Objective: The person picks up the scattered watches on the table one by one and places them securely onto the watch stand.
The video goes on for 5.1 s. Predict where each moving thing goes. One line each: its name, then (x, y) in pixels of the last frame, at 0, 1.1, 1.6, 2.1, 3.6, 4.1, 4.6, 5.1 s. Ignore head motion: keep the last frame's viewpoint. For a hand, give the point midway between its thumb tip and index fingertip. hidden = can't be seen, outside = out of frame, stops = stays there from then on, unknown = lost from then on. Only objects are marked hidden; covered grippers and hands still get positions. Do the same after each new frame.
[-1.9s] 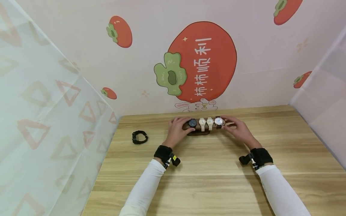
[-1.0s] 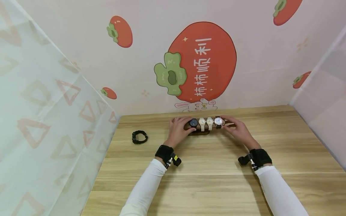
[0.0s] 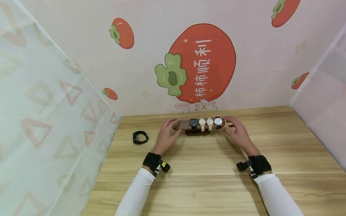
chunky black sports watch: (139, 137) (139, 138) (139, 138) (142, 138) (177, 143) (189, 143) (194, 142) (197, 142)
left hand: (177, 125) (134, 133) (135, 137) (138, 138) (174, 144) (187, 144) (192, 141) (194, 142)
right hand: (222, 123) (219, 135) (218, 136) (217, 137) (206, 145) (198, 146) (196, 145) (200, 142)

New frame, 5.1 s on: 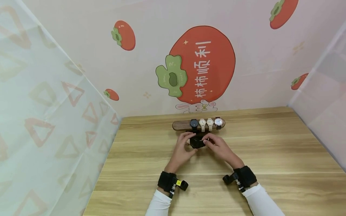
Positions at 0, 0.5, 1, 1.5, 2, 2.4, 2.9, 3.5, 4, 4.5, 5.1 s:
chunky black sports watch: (197, 142) (198, 142) (198, 142) (197, 142) (198, 142) (197, 142) (198, 143) (199, 145) (196, 145) (192, 144) (185, 141)
left hand: (194, 142) (194, 143) (194, 143) (191, 142) (191, 141) (193, 142) (194, 144) (196, 145) (193, 145) (188, 144) (182, 141)
right hand: (201, 142) (204, 140) (198, 143) (200, 141) (202, 141) (201, 142) (198, 142) (198, 145) (206, 138) (225, 123) (221, 123)

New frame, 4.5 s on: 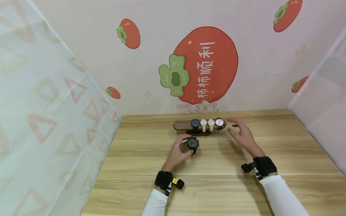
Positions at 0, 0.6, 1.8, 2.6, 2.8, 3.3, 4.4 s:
chunky black sports watch: (193, 144) (186, 141) (170, 128) (176, 124) (177, 125) (178, 124) (182, 124)
left hand: (190, 144) (183, 141) (167, 129) (173, 124) (174, 124) (175, 124) (179, 124)

